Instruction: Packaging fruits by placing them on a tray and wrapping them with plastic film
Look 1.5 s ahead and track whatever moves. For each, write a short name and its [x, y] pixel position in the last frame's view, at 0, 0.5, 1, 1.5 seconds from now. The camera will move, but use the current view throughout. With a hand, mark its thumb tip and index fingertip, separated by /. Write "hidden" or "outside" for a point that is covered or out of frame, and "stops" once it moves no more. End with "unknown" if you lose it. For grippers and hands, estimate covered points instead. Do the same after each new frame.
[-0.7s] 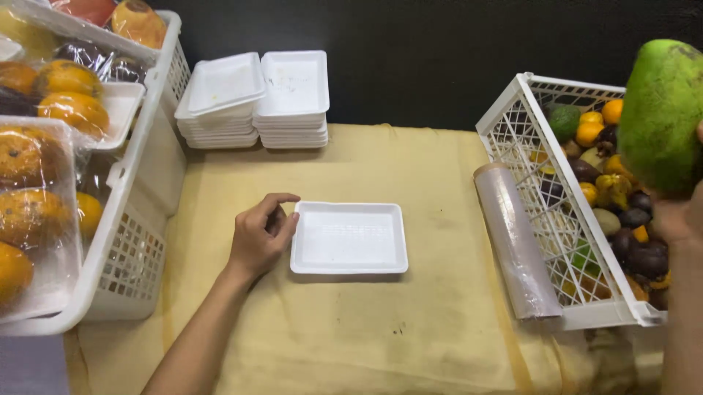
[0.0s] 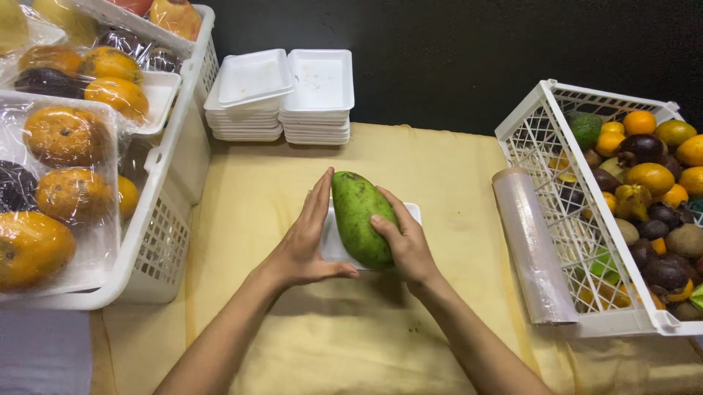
large green mango: [364, 221] [349, 226] [357, 226] [359, 226]
left hand: [364, 278]/[333, 174] [351, 273]/[325, 176] [356, 272]/[354, 195] [356, 267]/[355, 196]
right hand: [376, 213]/[381, 184] [350, 220]/[363, 203] [393, 228]/[405, 191] [654, 111]/[665, 93]

